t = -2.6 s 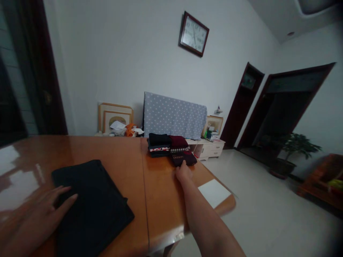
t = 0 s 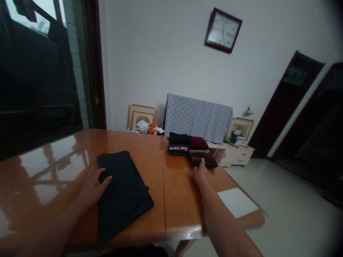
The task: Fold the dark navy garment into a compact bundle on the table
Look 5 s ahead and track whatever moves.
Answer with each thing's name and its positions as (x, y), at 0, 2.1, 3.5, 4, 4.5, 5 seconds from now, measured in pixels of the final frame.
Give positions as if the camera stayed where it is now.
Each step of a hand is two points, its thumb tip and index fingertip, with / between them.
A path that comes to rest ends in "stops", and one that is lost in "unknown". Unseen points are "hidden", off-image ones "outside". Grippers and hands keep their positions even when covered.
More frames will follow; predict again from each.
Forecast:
dark navy garment: (121, 193) (113, 193) (121, 200) (108, 213) (101, 217) (106, 211)
left hand: (111, 176)/(105, 170) (110, 180)/(108, 170) (119, 194)/(121, 175) (90, 241)/(105, 216) outside/(106, 242) (101, 251)/(109, 232)
right hand: (196, 167)/(204, 159) (137, 184)/(141, 173) (161, 192)/(164, 184) (162, 198)/(162, 191) (159, 202)/(159, 195) (135, 221)/(135, 208)

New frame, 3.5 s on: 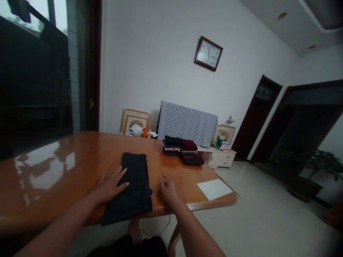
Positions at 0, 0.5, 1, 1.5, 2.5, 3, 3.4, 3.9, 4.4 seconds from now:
left hand: (128, 183)/(127, 170) (114, 211)/(120, 197) (121, 226)/(126, 212) (125, 214)/(127, 205) (131, 171)/(131, 171) (138, 177)/(132, 168) stops
right hand: (162, 181)/(164, 176) (163, 184)/(162, 181) (161, 187)/(160, 184) (144, 200)/(142, 193) (145, 178)/(142, 177) unknown

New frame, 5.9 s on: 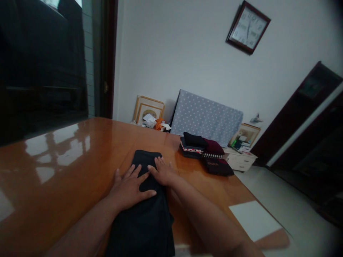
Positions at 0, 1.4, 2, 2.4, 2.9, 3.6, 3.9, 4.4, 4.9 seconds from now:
dark navy garment: (145, 196) (146, 190) (146, 190) (146, 194) (149, 203) (147, 210) (147, 209) (149, 209) (151, 199)
left hand: (154, 192)/(150, 173) (154, 190)/(150, 172) (153, 190)/(150, 172) (154, 191)/(150, 172) (151, 206)/(152, 194) outside/(142, 231) outside/(145, 236) outside/(142, 233) (135, 222)/(141, 223)

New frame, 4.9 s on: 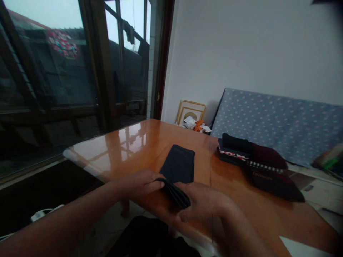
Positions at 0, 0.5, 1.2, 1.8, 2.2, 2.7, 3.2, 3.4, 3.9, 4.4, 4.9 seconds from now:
dark navy garment: (176, 176) (177, 169) (178, 166) stops
left hand: (164, 185)/(168, 189) (170, 163)/(167, 169) (169, 161)/(173, 160) (168, 160)/(166, 162) (171, 157)/(166, 161) (171, 160)/(174, 155) (170, 166)/(175, 163) (170, 166)/(175, 163) (170, 168)/(172, 160) (168, 162)/(168, 156) (168, 162)/(170, 155)
right hand: (182, 221)/(175, 197) (194, 184)/(181, 175) (187, 165)/(184, 163) (187, 164)/(185, 166) (187, 163)/(186, 165) (187, 164)/(185, 167) (191, 166)/(194, 168) (193, 163)/(196, 161) (189, 167)/(189, 161) (188, 169)/(188, 164) (190, 166)/(189, 163)

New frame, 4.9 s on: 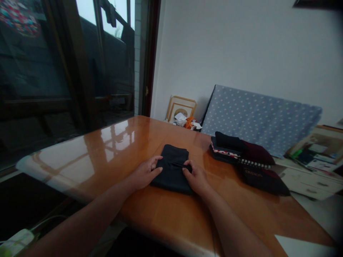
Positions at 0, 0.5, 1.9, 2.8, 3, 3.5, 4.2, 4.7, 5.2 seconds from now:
dark navy garment: (173, 169) (173, 167) (174, 167) (176, 167) (177, 164) (177, 164) stops
left hand: (161, 168)/(163, 159) (167, 179)/(167, 168) (159, 171)/(165, 165) (163, 168)/(168, 163) (169, 162)/(171, 161) (160, 145)/(163, 155) (167, 156)/(166, 157) (168, 154)/(165, 155) (168, 154)/(165, 150)
right hand: (185, 170)/(184, 167) (183, 169)/(185, 163) (185, 191)/(185, 162) (191, 175)/(186, 170) (190, 167)/(187, 165) (190, 163)/(191, 167) (191, 160)/(190, 162) (195, 159)/(193, 160) unknown

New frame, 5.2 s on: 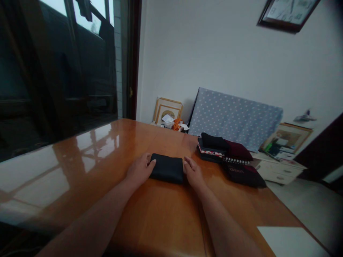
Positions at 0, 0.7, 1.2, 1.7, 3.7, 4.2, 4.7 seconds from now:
left hand: (155, 160)/(152, 156) (169, 172)/(168, 161) stops

